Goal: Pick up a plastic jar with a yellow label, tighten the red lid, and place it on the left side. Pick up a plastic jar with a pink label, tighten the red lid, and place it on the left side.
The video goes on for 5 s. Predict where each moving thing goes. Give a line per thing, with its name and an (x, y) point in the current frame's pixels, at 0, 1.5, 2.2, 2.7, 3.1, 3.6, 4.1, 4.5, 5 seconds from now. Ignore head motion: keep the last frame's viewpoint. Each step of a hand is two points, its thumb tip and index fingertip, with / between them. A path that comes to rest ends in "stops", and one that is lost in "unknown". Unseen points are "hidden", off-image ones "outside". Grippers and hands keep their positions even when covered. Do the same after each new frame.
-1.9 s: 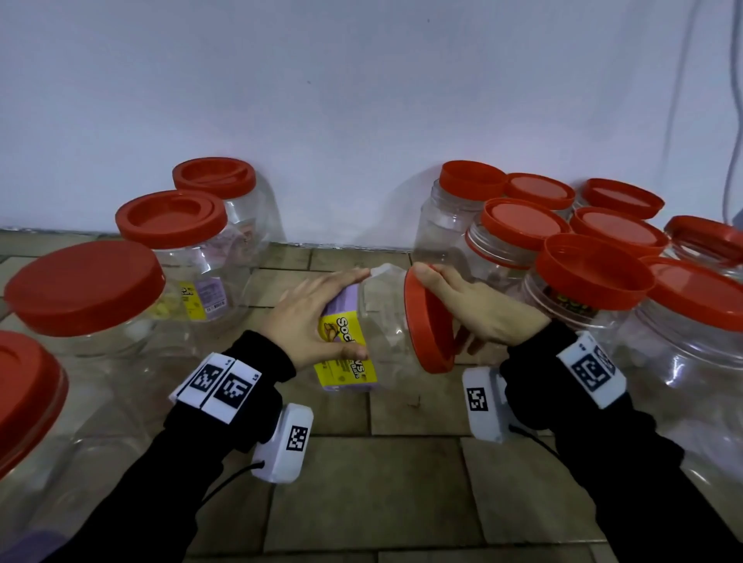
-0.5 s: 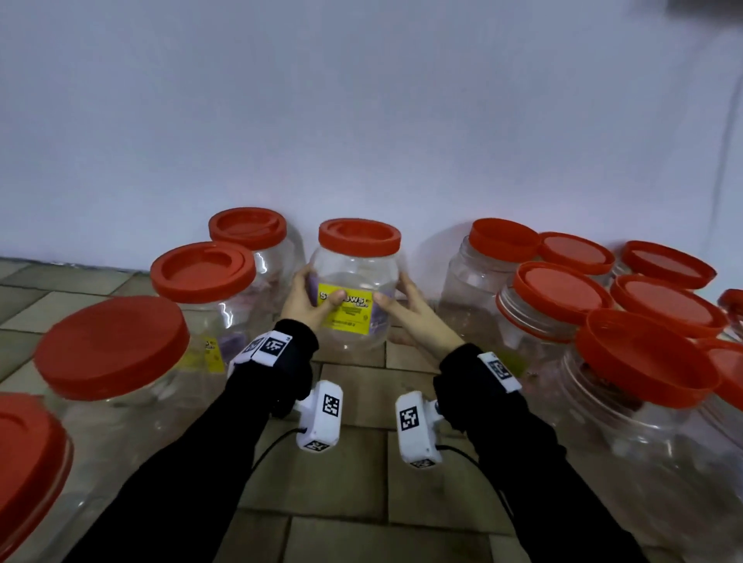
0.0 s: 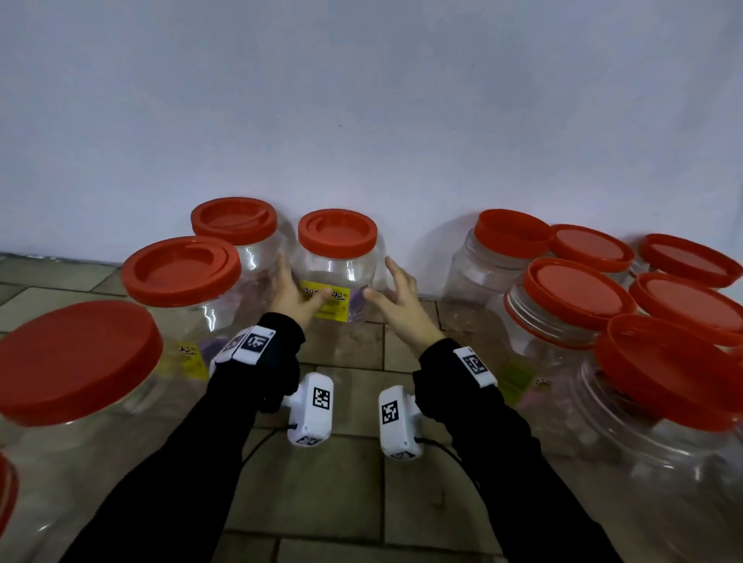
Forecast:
plastic jar with yellow label: (334, 284) (326, 315) stops
clear jar for the stickered lid: (633, 459) (453, 402) (377, 396) (375, 392) (371, 408) (363, 394) (353, 398) (354, 397) (343, 390)
red lid with white sticker: (673, 369) (526, 347) (459, 364) (462, 367) (452, 381) (438, 382) (427, 385) (426, 386) (416, 374)
left hand: (333, 287)/(280, 248) (460, 458)/(430, 321) (403, 464)/(377, 312) (407, 451)/(386, 321) (405, 463)/(394, 328) (393, 447)/(392, 316) (387, 446)/(383, 317) (387, 447)/(385, 320) (375, 436)/(368, 311)
right hand: (362, 286)/(386, 255) (606, 344)/(614, 299) (480, 346)/(459, 344) (484, 345)/(465, 341) (464, 337)/(449, 335) (438, 447)/(438, 316) (432, 449)/(420, 321) (414, 431)/(427, 323) (407, 420)/(417, 310)

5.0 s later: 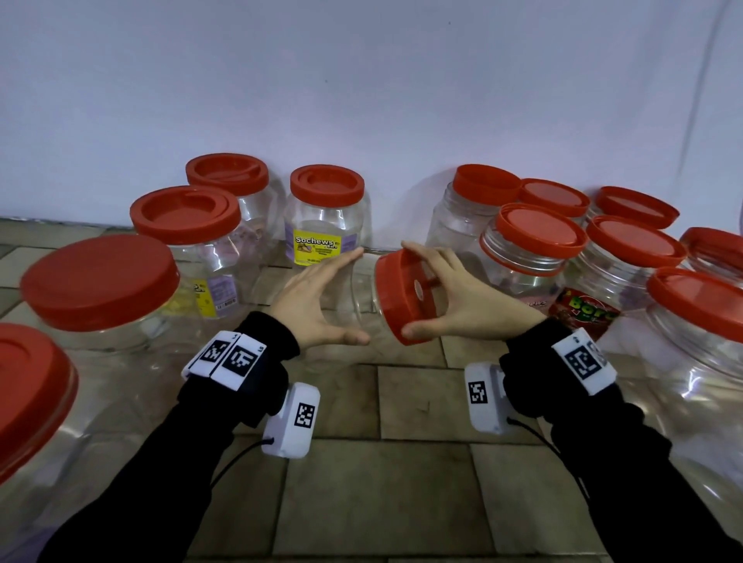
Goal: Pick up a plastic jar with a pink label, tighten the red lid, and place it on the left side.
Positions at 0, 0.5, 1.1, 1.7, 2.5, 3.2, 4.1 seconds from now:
clear jar for the stickered lid: (346, 300) (337, 295) (300, 290) stops
red lid with white sticker: (405, 295) (396, 289) (298, 226) stops
plastic jar with pink label: (520, 279) (520, 279) (520, 279) (520, 279) (528, 292) (447, 334) (482, 352)
red lid of pink-label jar: (540, 230) (540, 230) (540, 230) (540, 230) (531, 235) (537, 250) (494, 319)
left hand: (374, 335)/(362, 243) (366, 337)/(351, 240) (304, 281)/(240, 241) (460, 293)/(436, 240) (528, 300)/(469, 233) (440, 340)/(399, 237) (458, 365)/(445, 253)
right hand: (399, 329)/(405, 243) (390, 311)/(407, 234) (329, 292)/(345, 255) (517, 235)/(518, 200) (521, 268)/(532, 240) (591, 222)/(590, 197) (507, 279)/(495, 262)

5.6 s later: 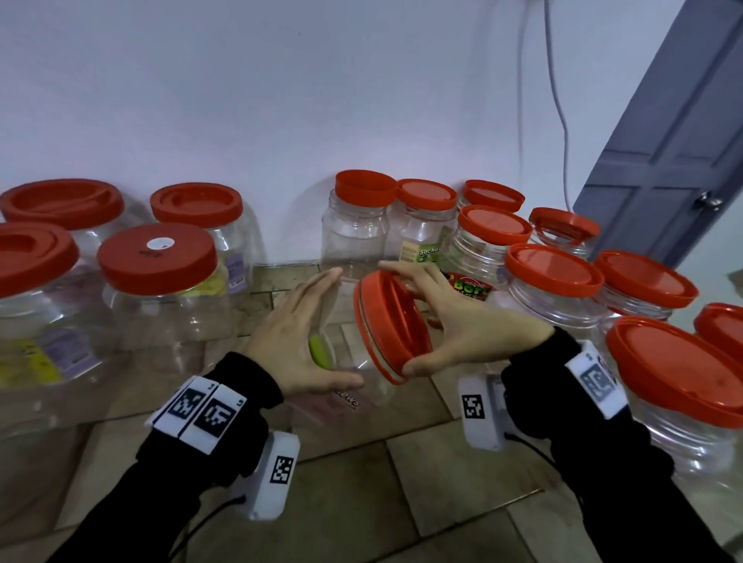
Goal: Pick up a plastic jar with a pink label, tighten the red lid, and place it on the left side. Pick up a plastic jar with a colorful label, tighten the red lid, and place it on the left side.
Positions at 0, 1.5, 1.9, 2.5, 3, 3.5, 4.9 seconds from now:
plastic jar with pink label: (342, 354) (344, 356) (341, 351) (270, 420) (131, 441) (139, 427) (139, 427)
red lid of pink-label jar: (395, 323) (400, 323) (397, 323) (269, 327) (116, 339) stops
plastic jar with colorful label: (673, 439) (673, 439) (673, 439) (673, 439) (673, 439) (673, 439) outside
red lid of colorful-label jar: (679, 369) (679, 369) (679, 369) (679, 369) (679, 369) (679, 369) (737, 432)
left hand: (364, 384)/(341, 262) (376, 388)/(348, 262) (370, 387)/(342, 263) (248, 420)/(198, 310) (110, 427)/(20, 367) (135, 490)/(72, 363) (666, 530)/(532, 382)
right hand: (396, 374)/(380, 261) (406, 360)/(380, 261) (401, 371)/(380, 259) (289, 395)/(304, 302) (117, 445)/(198, 307) (234, 453)/(268, 331) outside/(738, 414)

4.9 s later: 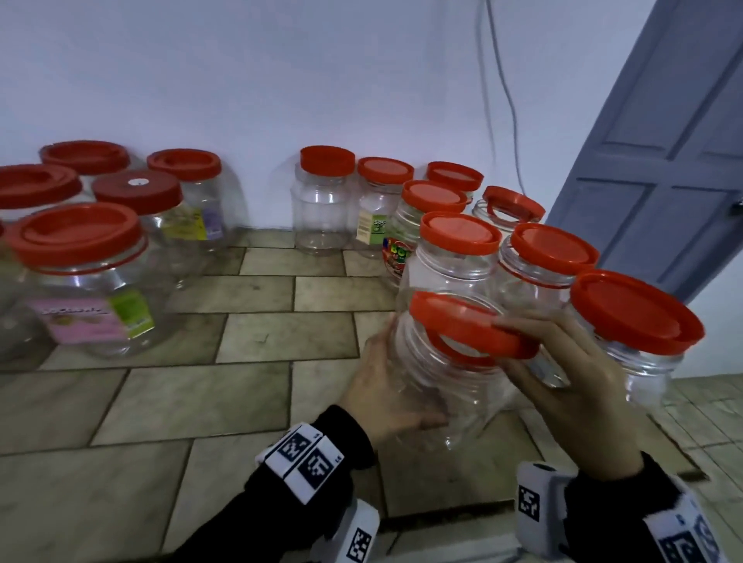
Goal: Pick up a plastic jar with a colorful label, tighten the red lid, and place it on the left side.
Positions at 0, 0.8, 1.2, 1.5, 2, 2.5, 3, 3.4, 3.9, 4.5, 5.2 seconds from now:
plastic jar with colorful label: (447, 389) (75, 378) (92, 372) (92, 374) (122, 368) (138, 370) (137, 363) (148, 362) (149, 361) (177, 346) (81, 402)
red lid of colorful-label jar: (470, 325) (220, 320) (204, 328) (197, 339) (200, 329) (225, 338) (219, 328) (228, 330) (214, 329) (222, 321) (55, 320)
left hand: (455, 427)/(392, 310) (92, 445)/(55, 293) (110, 438)/(79, 289) (105, 445)/(92, 284) (131, 430)/(100, 285) (143, 434)/(117, 284) (128, 425)/(108, 277) (141, 426)/(121, 281) (144, 430)/(100, 287) (162, 412)/(129, 278) outside
right hand: (496, 356)/(491, 319) (213, 299)/(195, 301) (134, 339)/(192, 262) (180, 412)/(137, 271) (168, 411)/(143, 263) (125, 334)/(209, 296) (144, 363)/(199, 263) (148, 342)/(211, 286) (128, 340)/(181, 267) (151, 338)/(200, 254) (66, 395)/(93, 300)

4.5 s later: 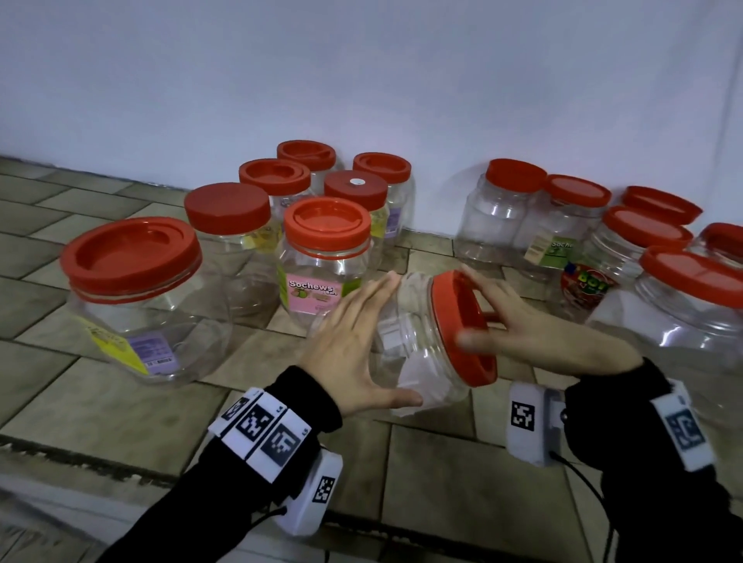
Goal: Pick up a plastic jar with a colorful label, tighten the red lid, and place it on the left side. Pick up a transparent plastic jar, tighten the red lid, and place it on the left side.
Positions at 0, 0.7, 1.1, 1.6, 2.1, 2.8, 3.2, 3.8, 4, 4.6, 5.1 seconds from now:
plastic jar with colorful label: (409, 340) (320, 368) (277, 352) (270, 351) stops
red lid of colorful-label jar: (462, 327) (325, 298) (271, 280) stops
unlabeled transparent plastic jar: (495, 225) (495, 225) (495, 225) (495, 225) (495, 225) (492, 224) (466, 252) (457, 270) (462, 273) (456, 271) (455, 270)
plain red lid of transparent jar: (515, 175) (515, 175) (515, 175) (515, 175) (515, 175) (517, 182) (517, 235) (507, 273) (510, 276) (507, 273) (506, 271)
left hand: (427, 403)/(404, 275) (309, 388)/(252, 286) (253, 354)/(200, 271) (420, 357)/(431, 283) (497, 232)/(479, 198) (504, 246)/(464, 200) (480, 297)/(449, 217) (476, 307)/(461, 230) (478, 309)/(469, 232) stops
right hand: (453, 339)/(448, 261) (360, 369)/(365, 288) (306, 347)/(326, 270) (424, 324)/(427, 281) (514, 209)/(521, 181) (520, 194)/(527, 175) (545, 206)/(530, 206) (505, 245)/(492, 237) (494, 298)/(503, 232) (492, 301)/(496, 233) (492, 311)/(494, 233)

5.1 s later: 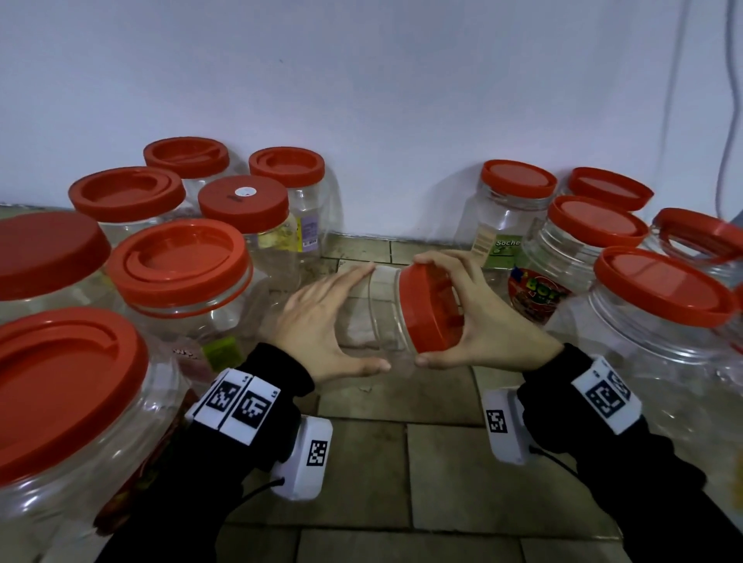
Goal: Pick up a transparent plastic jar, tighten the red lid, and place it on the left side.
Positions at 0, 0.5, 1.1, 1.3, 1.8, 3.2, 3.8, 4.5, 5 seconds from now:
unlabeled transparent plastic jar: (366, 311) (363, 315) (361, 315) (361, 316) (369, 316) (377, 323) (374, 320) stops
plain red lid of transparent jar: (430, 309) (434, 317) (432, 317) (434, 325) (436, 319) (437, 325) (433, 325) stops
left hand: (395, 366)/(376, 260) (388, 359)/(384, 259) (391, 363)/(380, 261) (386, 365)/(382, 263) (399, 369)/(384, 263) (410, 362)/(391, 268) (409, 364)/(390, 266) (403, 369)/(389, 269) (402, 366)/(385, 267)
right hand: (415, 366)/(413, 257) (425, 380)/(411, 280) (414, 332)/(410, 262) (425, 373)/(402, 283) (402, 318)/(414, 264) (428, 351)/(417, 269) (428, 295)/(430, 289) (433, 288)/(430, 311) (417, 294)/(426, 280)

